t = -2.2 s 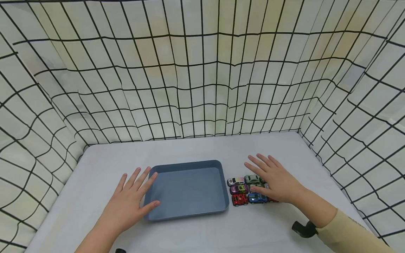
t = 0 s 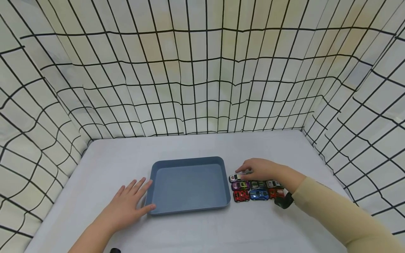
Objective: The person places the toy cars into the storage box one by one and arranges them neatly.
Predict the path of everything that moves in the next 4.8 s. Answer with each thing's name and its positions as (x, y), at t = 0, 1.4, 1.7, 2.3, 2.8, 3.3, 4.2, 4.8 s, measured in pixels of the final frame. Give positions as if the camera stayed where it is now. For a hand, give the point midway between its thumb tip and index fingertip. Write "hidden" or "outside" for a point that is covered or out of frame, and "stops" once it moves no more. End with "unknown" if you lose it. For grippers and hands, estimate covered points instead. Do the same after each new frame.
white and pink toy car: (237, 178) (238, 175) (239, 170) (236, 165) (222, 170) (199, 179) (180, 195) (172, 199)
right hand: (230, 176) (231, 173) (231, 168) (228, 164) (214, 169) (192, 178) (172, 194) (165, 198)

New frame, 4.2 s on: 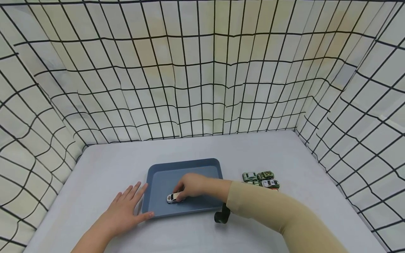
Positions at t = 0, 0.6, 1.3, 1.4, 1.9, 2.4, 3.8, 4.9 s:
white and pink toy car: (176, 197) (168, 202) (164, 204) stops
right hand: (168, 197) (161, 201) (156, 203) (156, 203) (156, 203) (156, 197) (223, 177) (228, 184)

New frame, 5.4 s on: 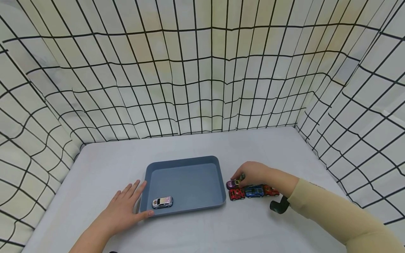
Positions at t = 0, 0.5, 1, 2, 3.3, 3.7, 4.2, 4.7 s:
purple and lime toy car: (235, 183) (234, 182) (234, 176) (216, 173) (167, 185) (165, 185) stops
right hand: (227, 183) (225, 183) (225, 176) (207, 172) (158, 184) (156, 184) (154, 185) (156, 181)

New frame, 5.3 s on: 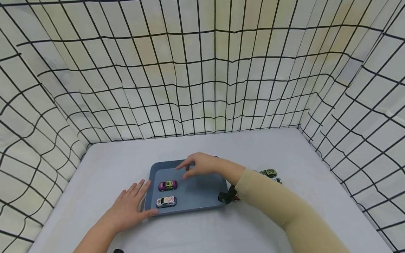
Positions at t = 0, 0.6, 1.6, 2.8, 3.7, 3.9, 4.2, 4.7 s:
red toy car: (239, 195) (239, 195) (239, 195) (238, 194) (238, 176) (234, 173) (223, 170) (203, 170)
right hand: (172, 173) (203, 174) (230, 186) (227, 192) (227, 176) (223, 172) (212, 169) (193, 170)

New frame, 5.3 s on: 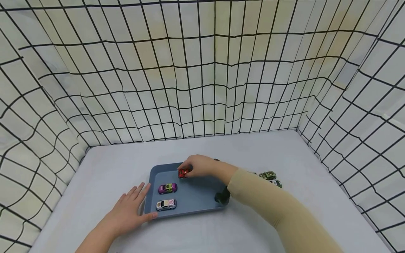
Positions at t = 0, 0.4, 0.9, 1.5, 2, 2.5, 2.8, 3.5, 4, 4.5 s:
red toy car: (185, 173) (181, 175) (175, 176) (171, 176) stops
right hand: (175, 173) (170, 175) (166, 176) (161, 176) (159, 176) (158, 175) (159, 173) (178, 168) (205, 168) (235, 169)

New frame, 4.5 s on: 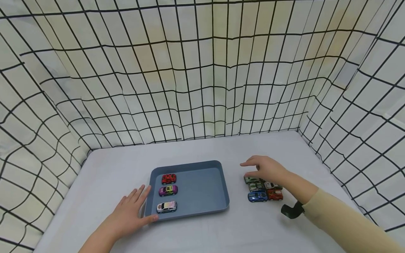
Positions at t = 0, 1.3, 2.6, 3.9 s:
pale green and white toy car: (252, 179) (251, 178) (249, 172) (199, 190)
right hand: (235, 171) (241, 178) (238, 171) (188, 189)

